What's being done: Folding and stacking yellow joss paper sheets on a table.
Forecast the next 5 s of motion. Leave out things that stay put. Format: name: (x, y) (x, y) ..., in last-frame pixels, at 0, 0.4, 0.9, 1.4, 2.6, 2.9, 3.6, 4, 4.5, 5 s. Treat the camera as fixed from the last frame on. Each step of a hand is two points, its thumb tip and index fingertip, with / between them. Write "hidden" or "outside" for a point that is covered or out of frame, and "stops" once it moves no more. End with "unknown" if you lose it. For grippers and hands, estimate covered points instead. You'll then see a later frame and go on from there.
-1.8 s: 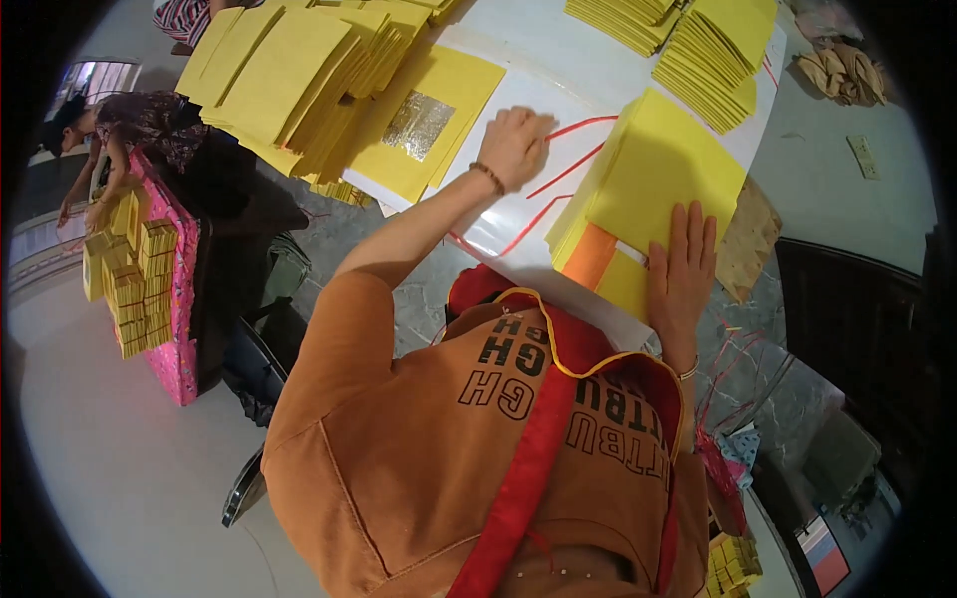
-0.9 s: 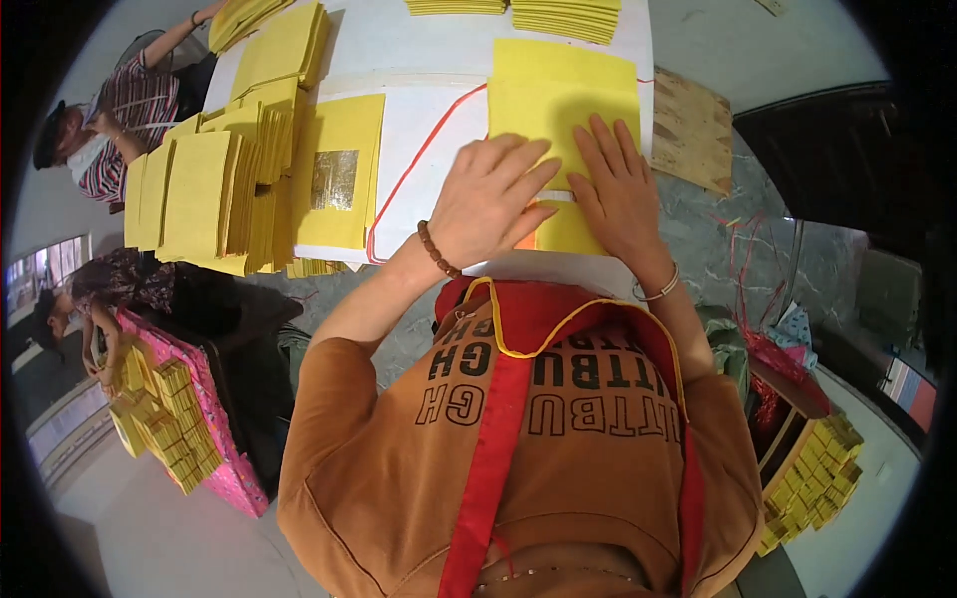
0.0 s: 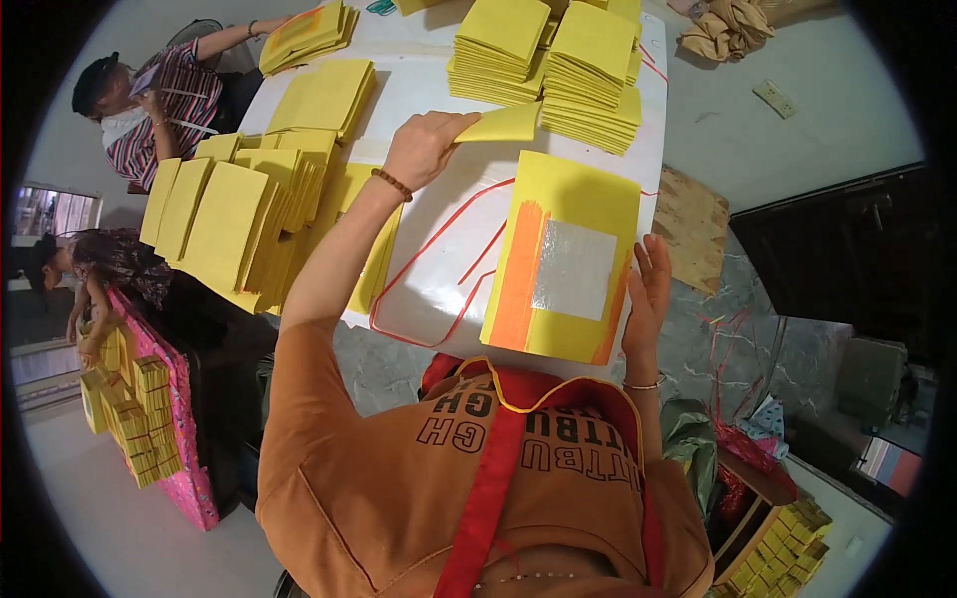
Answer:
yellow joss paper bundle: (505, 124) (485, 143) (481, 139) (482, 138) (470, 139) stops
yellow joss paper bundle: (565, 257) (565, 257) (565, 257) (565, 257) (565, 257) (565, 257) (565, 257) (565, 257) (574, 278) (578, 267)
thick stack of yellow joss paper with silver foil: (562, 262) (562, 262) (562, 262) (562, 262) (578, 299) (563, 389) stops
red plastic string: (446, 227) (446, 227) (446, 227) (446, 227) (446, 227) (446, 231) (490, 258) (498, 330) stops
left hand: (454, 142)/(476, 117) (464, 161)/(486, 145) (474, 167)/(480, 138) (488, 155)/(486, 141) (534, 246)/(545, 255) (500, 209)/(491, 186) (466, 282)/(479, 273) (525, 310)/(545, 301) (541, 383)/(553, 365) (547, 345)/(542, 340)
right hand: (634, 271)/(658, 237) (635, 275)/(648, 245) (637, 278)/(645, 250) (652, 283)/(657, 260) (627, 312)/(611, 297) (629, 309)/(616, 291) (654, 292)/(638, 265) (644, 347)/(621, 307) (654, 325)/(606, 299) (664, 317)/(616, 291)

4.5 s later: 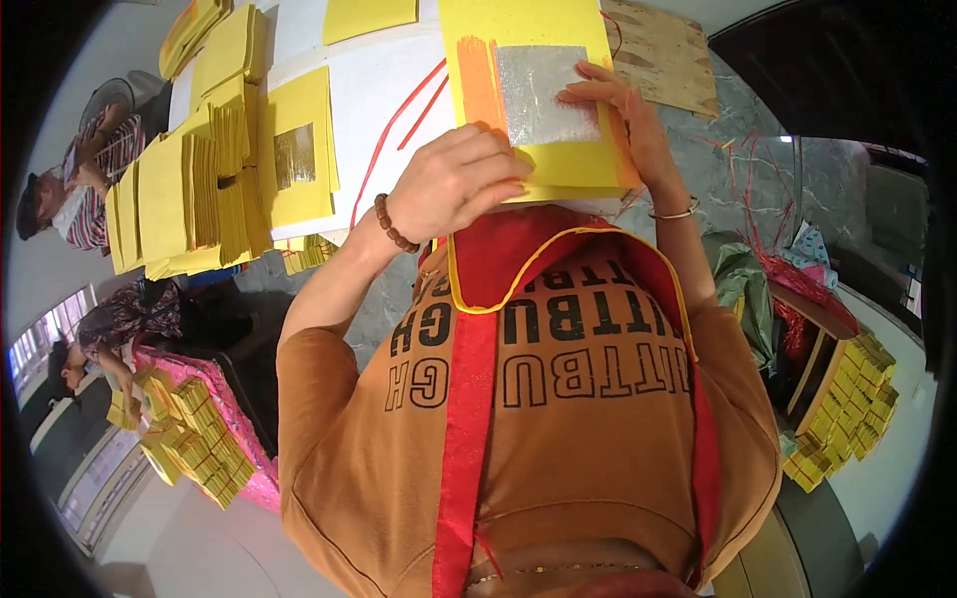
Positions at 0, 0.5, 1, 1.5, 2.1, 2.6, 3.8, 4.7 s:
left hand: (520, 194)/(526, 166) (509, 146)/(506, 147) (495, 130)/(500, 139) (504, 153)/(510, 151) (490, 210)/(545, 153) (484, 197)/(528, 154) (466, 165)/(471, 162) (471, 169)/(467, 165)
right hand: (633, 88)/(569, 86) (643, 80)/(577, 75) (585, 139)/(575, 91) (589, 138)/(571, 106) (590, 118)/(578, 82) (593, 114)/(580, 74) (606, 113)/(577, 97) (615, 119)/(579, 88)

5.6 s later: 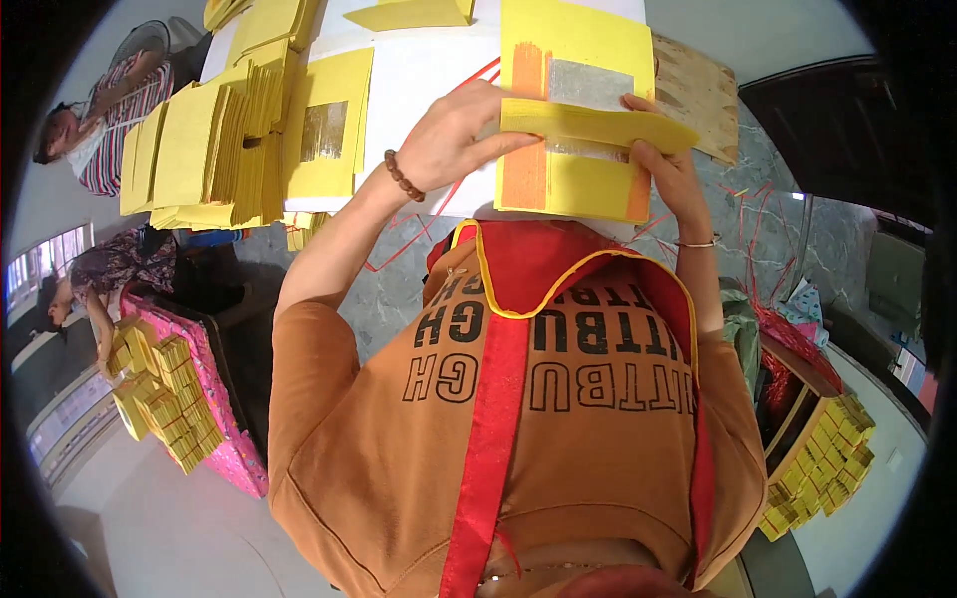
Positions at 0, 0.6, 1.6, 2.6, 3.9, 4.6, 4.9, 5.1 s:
yellow joss paper bundle: (583, 102) (580, 141) (580, 87) (576, 89) (586, 75) (316, 63) (383, 75) (382, 74)
left hand: (527, 138)/(534, 74) (494, 169)/(540, 157) (514, 111)/(492, 53) (519, 111)/(553, 78) (563, 140)/(583, 107) (309, 81)/(319, 70) (373, 97)/(385, 84) (380, 93)/(383, 82)
right hand: (631, 142)/(627, 103) (622, 190)/(616, 173) (635, 138)/(641, 107) (631, 130)/(631, 109) (649, 164)/(636, 128) (443, 26)/(437, 21) (442, 56)/(440, 52) (423, 56)/(423, 54)

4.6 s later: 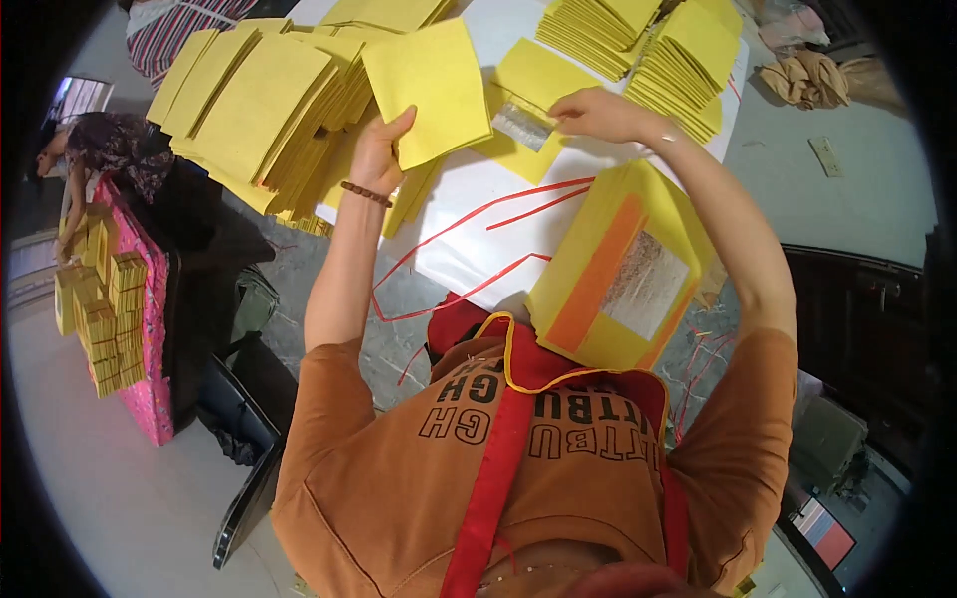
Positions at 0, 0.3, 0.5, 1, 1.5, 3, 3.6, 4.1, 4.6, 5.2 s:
yellow joss paper bundle: (531, 99) (545, 89) (541, 84) (570, 112) (555, 99) hidden hidden hidden hidden hidden
yellow joss paper bundle: (429, 93) (472, 132) (471, 130) (499, 61) (511, 32) (556, 88) (557, 94) (559, 90) (553, 87) (551, 94)
left hand: (415, 110)/(426, 100) (455, 150)/(468, 140) (462, 150)/(466, 136) (488, 80)/(500, 69) (507, 47)/(513, 38) (528, 89)/(512, 63) (529, 90)/(532, 68) (532, 94)/(525, 74) (529, 84)/(508, 62) (553, 129)/(553, 92)
right hand: (560, 131)/(553, 118) (527, 138)/(526, 131) (513, 131)/(512, 126) (566, 48)/(568, 74) (562, 99)/(566, 97) (586, 132)/(578, 116) (595, 121)/(598, 103) (578, 116)/(572, 108) (567, 122)/(583, 93) (568, 124)/(579, 104)

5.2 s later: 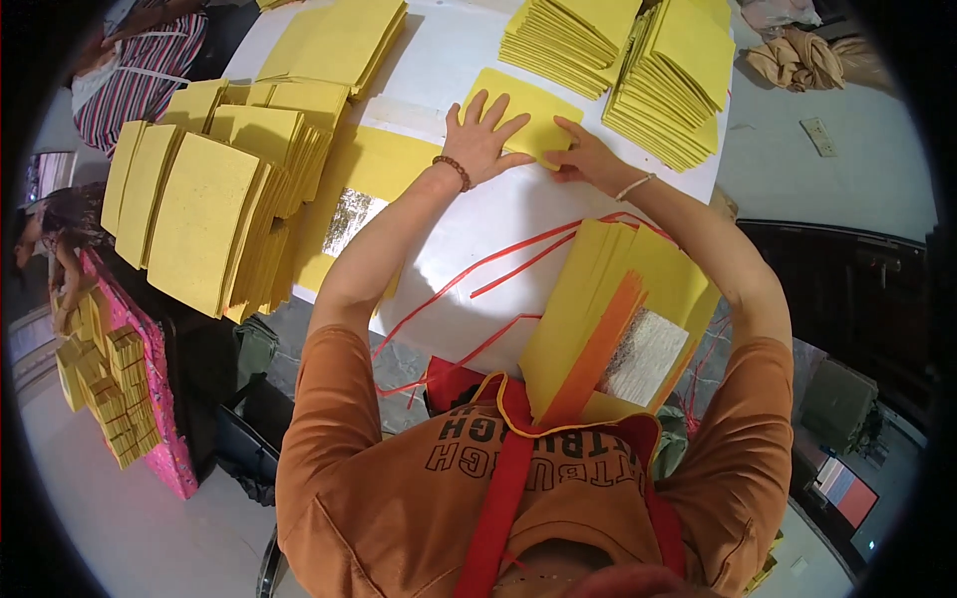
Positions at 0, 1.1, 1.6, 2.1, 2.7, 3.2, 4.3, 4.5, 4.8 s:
left hand: (530, 161)/(525, 116) (524, 166)/(524, 122) (524, 160)/(523, 121) (521, 153)/(523, 111) (514, 182)/(526, 167) (557, 270)/(566, 263) (536, 268)/(546, 226) (538, 289)/(550, 264) (554, 295)/(561, 269)
right hand: (545, 156)/(556, 124) (537, 180)/(531, 108) (540, 179)/(531, 111) (671, 175)/(657, 134) (713, 321)/(704, 287) (680, 310)/(661, 282) (698, 335)/(686, 292) unknown

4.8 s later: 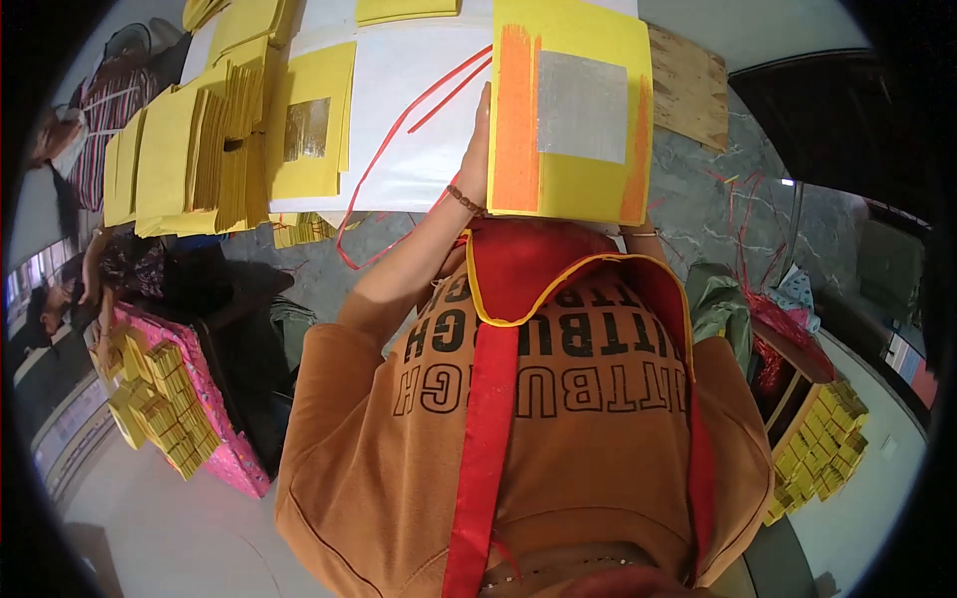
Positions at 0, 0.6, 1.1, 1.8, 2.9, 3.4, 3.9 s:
thick stack of yellow joss paper with silver foil: (570, 115) (564, 125) (569, 130) (567, 203) stops
left hand: (487, 105)/(500, 94) (520, 223)/(485, 110) (539, 228)/(494, 120) (511, 215)/(527, 180) (512, 166)/(509, 170) (508, 167)/(503, 174) (509, 173)/(522, 139)

